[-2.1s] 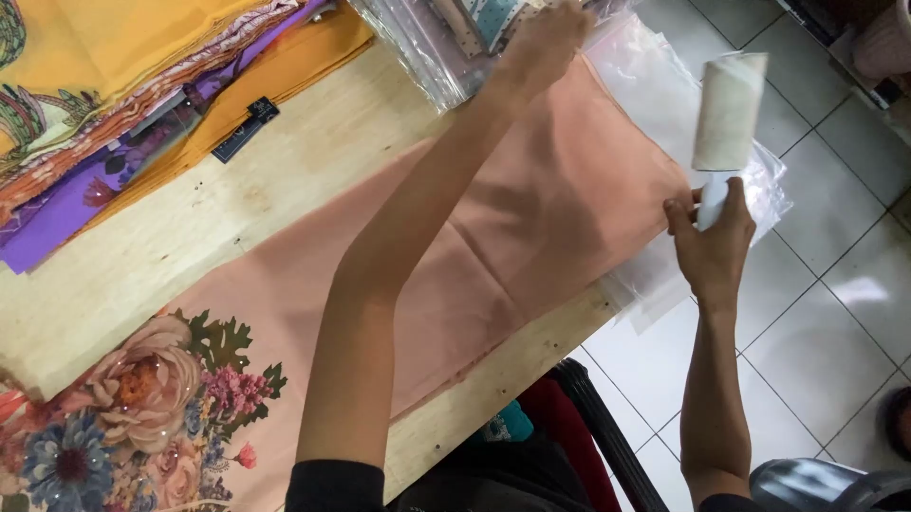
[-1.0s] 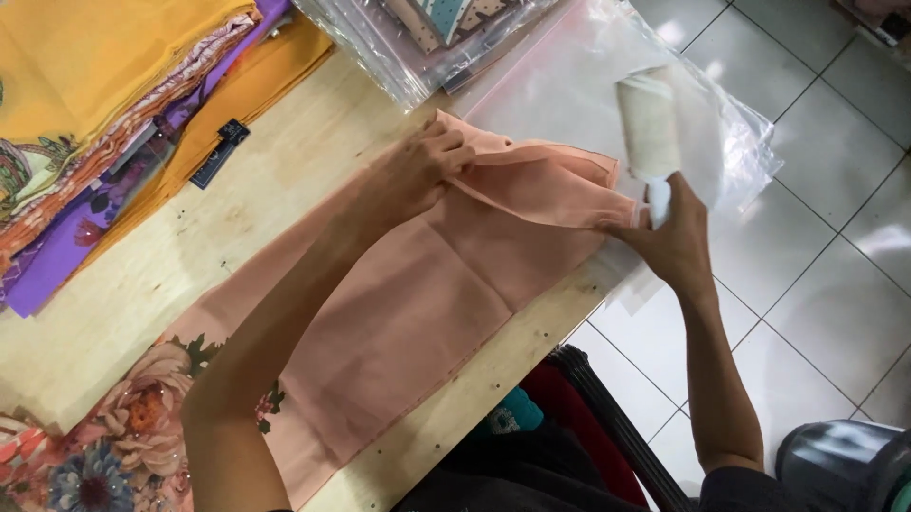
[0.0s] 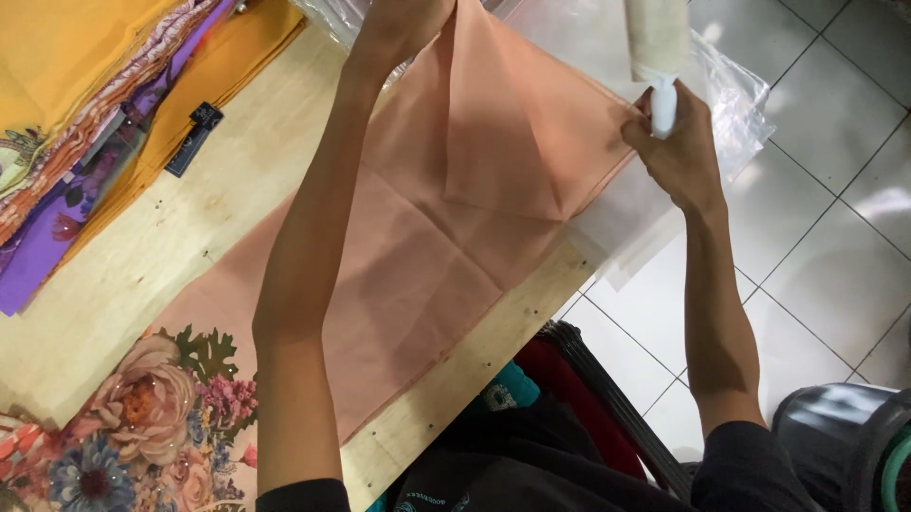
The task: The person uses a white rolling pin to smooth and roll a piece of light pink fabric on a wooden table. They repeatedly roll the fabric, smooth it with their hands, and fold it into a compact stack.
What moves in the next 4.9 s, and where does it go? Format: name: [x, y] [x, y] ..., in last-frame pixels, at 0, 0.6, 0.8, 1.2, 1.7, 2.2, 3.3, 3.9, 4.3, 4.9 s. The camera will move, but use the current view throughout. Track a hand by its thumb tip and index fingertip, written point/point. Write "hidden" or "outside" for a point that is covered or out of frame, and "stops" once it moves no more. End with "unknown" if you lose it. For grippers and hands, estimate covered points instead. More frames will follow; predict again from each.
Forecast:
white lint roller: [659, 50] [657, 58] [653, 67] [688, 49] [696, 52] [702, 41] [376, 290] [492, 157] [519, 175] [518, 195]
light pink floral fabric: [370, 284] [396, 286] [396, 291] [407, 294] [427, 288] [396, 284] [295, 367] [302, 358] [296, 356] [314, 366]
left hand: [479, 13]/[460, 22] [563, 13]/outside [493, 75]/[492, 34] [572, 127]/[577, 67] [596, 96]/[621, 79] [489, 16]/[512, 7] [287, 209]/[296, 212] [394, 132]/[392, 107] [345, 127]/[353, 140] [397, 134]/[377, 94]
right hand: [632, 122]/[645, 125] [625, 148]/[650, 143] [622, 150]/[639, 140] [633, 134]/[657, 129] [663, 99]/[665, 124] [643, 142]/[675, 133] [419, 333]/[422, 319] [489, 229]/[514, 221] [519, 247]/[534, 245] [528, 258]/[545, 252]

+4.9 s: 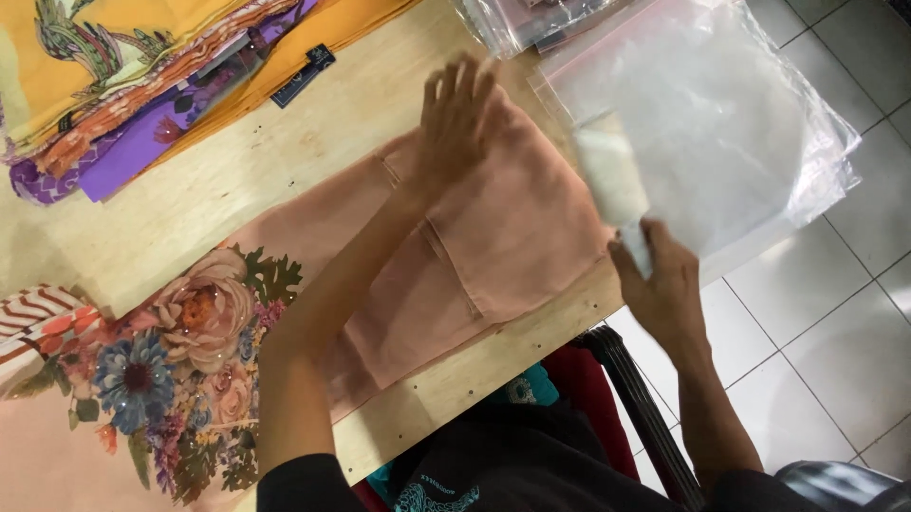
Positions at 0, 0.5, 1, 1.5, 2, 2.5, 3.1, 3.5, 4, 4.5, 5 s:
white lint roller: [615, 182] [603, 235] [582, 247] [607, 174] [572, 160] [599, 162] [612, 173] [624, 173] [551, 50] [429, 30] [429, 30]
light pink floral fabric: [377, 306] [335, 258] [331, 286] [313, 280] [341, 323] [323, 310] [321, 311] [323, 311] [332, 309] stops
left hand: [508, 104]/[500, 62] [527, 176]/[511, 125] [522, 336]/[541, 279] [466, 218]/[444, 197] [408, 163]/[405, 153] [373, 150]/[383, 153] [361, 150]/[372, 148] [365, 153]/[372, 160] [383, 161]/[367, 161] [366, 166]/[364, 165] [371, 149]/[364, 161]
right hand: [611, 243]/[628, 242] [613, 296]/[634, 279] [596, 306]/[607, 285] [595, 236]/[615, 222] [578, 208]/[612, 228] [594, 224]/[609, 228] [594, 234]/[617, 247] [595, 240]/[616, 244] [539, 123]/[550, 108] [458, 106]/[466, 84] [461, 83]/[465, 77]

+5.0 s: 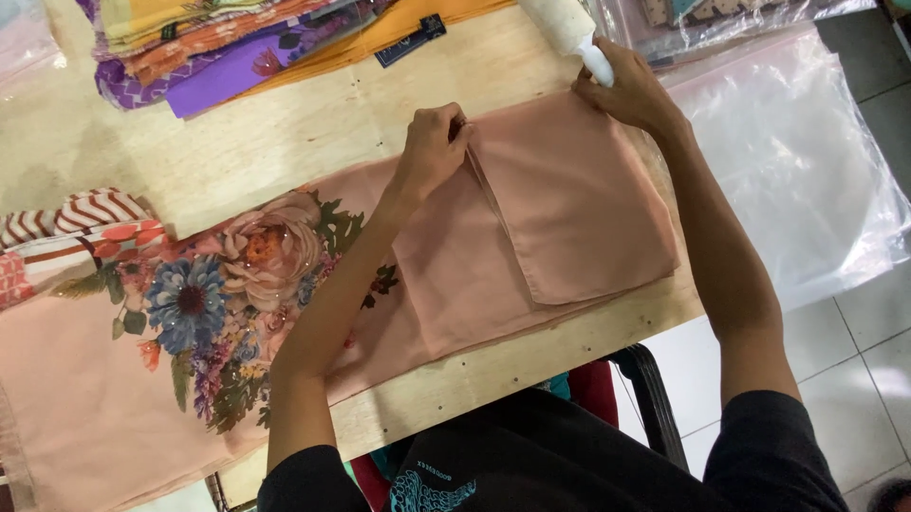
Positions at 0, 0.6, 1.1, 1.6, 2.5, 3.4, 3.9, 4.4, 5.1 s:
white lint roller: [565, 26] [607, 238] [694, 233] [688, 236] [665, 126] [717, 169] [766, 181] [728, 203] [767, 193]
light pink floral fabric: [406, 270] [402, 256] [404, 250] [400, 257] [435, 282] [454, 264] [453, 272] [456, 266] [460, 263]
left hand: [471, 126]/[462, 137] [572, 283]/[563, 187] [565, 307]/[557, 197] [572, 323]/[582, 241] [587, 125]/[613, 89] [629, 43]/[653, 42] [610, 35]/[607, 55] [635, 24]/[627, 38] [600, 36]/[610, 35]
right hand: [579, 83]/[585, 78] [622, 293]/[640, 280] [683, 291]/[701, 284] [674, 291]/[699, 278] [636, 196]/[667, 187] [666, 224]/[688, 232] [688, 225]/[695, 235] [672, 270]/[691, 230] [695, 234]/[712, 226]

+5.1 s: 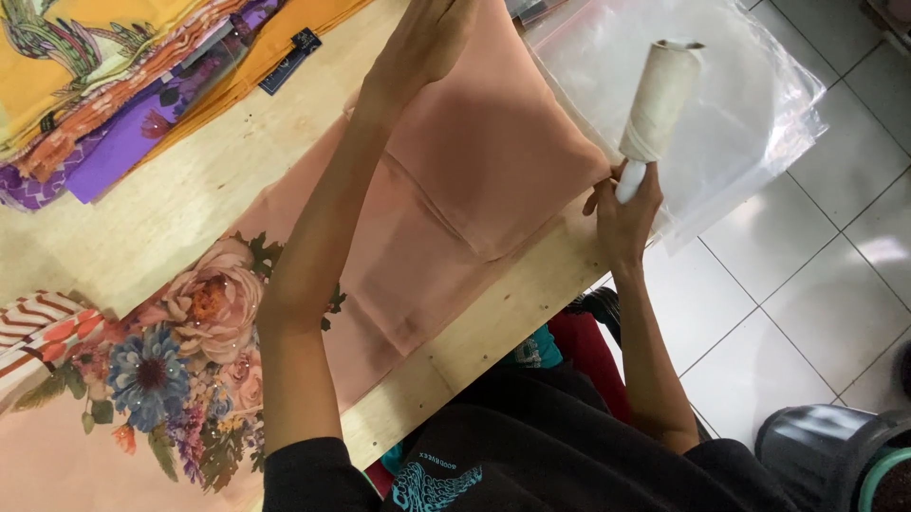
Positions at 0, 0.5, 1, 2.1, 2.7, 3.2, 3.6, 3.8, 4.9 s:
white lint roller: [656, 114] [686, 127] [737, 141] [602, 183] [616, 214] [632, 175] [619, 112] [624, 115] [582, 208]
light pink floral fabric: [373, 270] [383, 270] [405, 257] [364, 194] [361, 189] [373, 262] [369, 246] [364, 242] [337, 215]
left hand: [445, 8]/[450, 5] outside/[471, 4] [521, 25]/[497, 43] [581, 206]/[581, 118] [578, 220]/[582, 116] [466, 95]/[449, 76] [459, 79]/[453, 72] [465, 78]/[459, 62] [530, 235]/[520, 124]
right hand: [605, 172]/[617, 160] [630, 183]/[627, 201] [658, 188]/[657, 185] [603, 245]/[620, 236] [617, 270]/[632, 259] [618, 232]/[647, 219] [605, 167]/[637, 181] [614, 174]/[645, 184] [606, 254]/[622, 240]

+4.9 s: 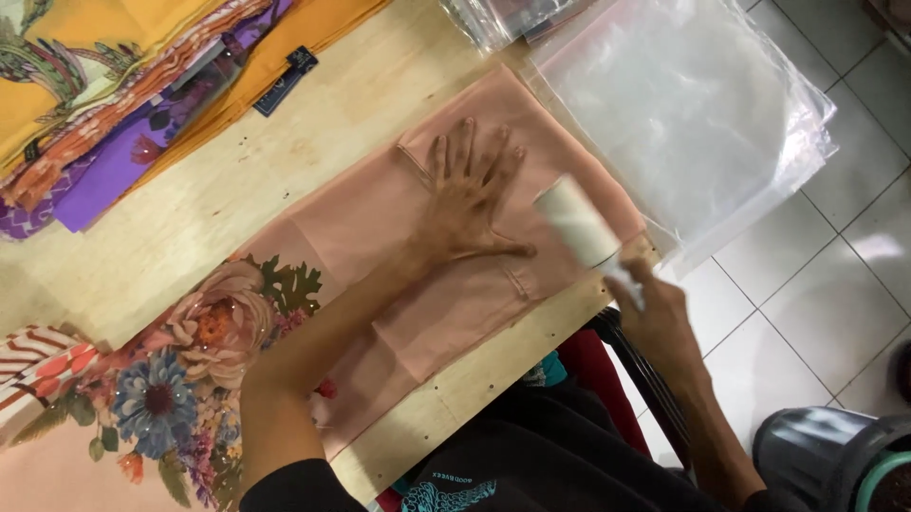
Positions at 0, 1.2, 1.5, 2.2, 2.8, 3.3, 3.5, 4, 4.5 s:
white lint roller: [584, 229] [657, 216] [616, 239] [483, 169] [498, 99] [514, 87] [523, 82] [510, 89] [548, 80]
light pink floral fabric: [342, 263] [300, 298] stops
left hand: [532, 259]/[522, 147] [528, 260]/[513, 146] [529, 258]/[511, 146] [550, 327]/[568, 269] [552, 322]/[576, 264] [551, 323]/[577, 263] [551, 322]/[575, 265] [553, 324]/[577, 265] [553, 327]/[577, 257]
right hand: [607, 276]/[623, 262] [664, 267]/[675, 268] [631, 287]/[641, 282] [528, 200]/[530, 191] [525, 144]/[534, 121] [537, 135]/[550, 114] [549, 133]/[561, 116] [537, 135]/[545, 115] [579, 138]/[586, 127]

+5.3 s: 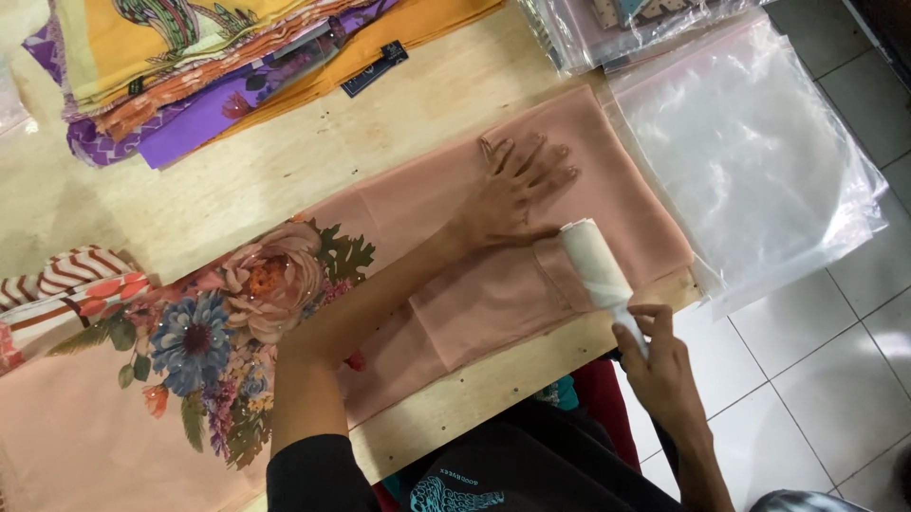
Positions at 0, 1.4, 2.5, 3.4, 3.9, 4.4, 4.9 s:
white lint roller: [599, 273] [661, 263] [699, 242] [597, 127] [705, 182] [694, 189] [712, 190]
light pink floral fabric: [377, 242] [377, 242] [377, 242] [409, 294] [407, 287] [427, 284] [424, 294]
left hand: [563, 232]/[578, 169] [595, 368]/[631, 315] [600, 337]/[646, 295] [540, 215]/[515, 122] [531, 122]/[549, 87] [568, 120]/[599, 97] [580, 96]/[585, 87]
right hand: [619, 327]/[627, 317] [673, 319]/[678, 314] [692, 302]/[712, 290] [609, 177]/[622, 164] [678, 234]/[696, 242] [674, 242]/[684, 262] [679, 248]/[691, 265]

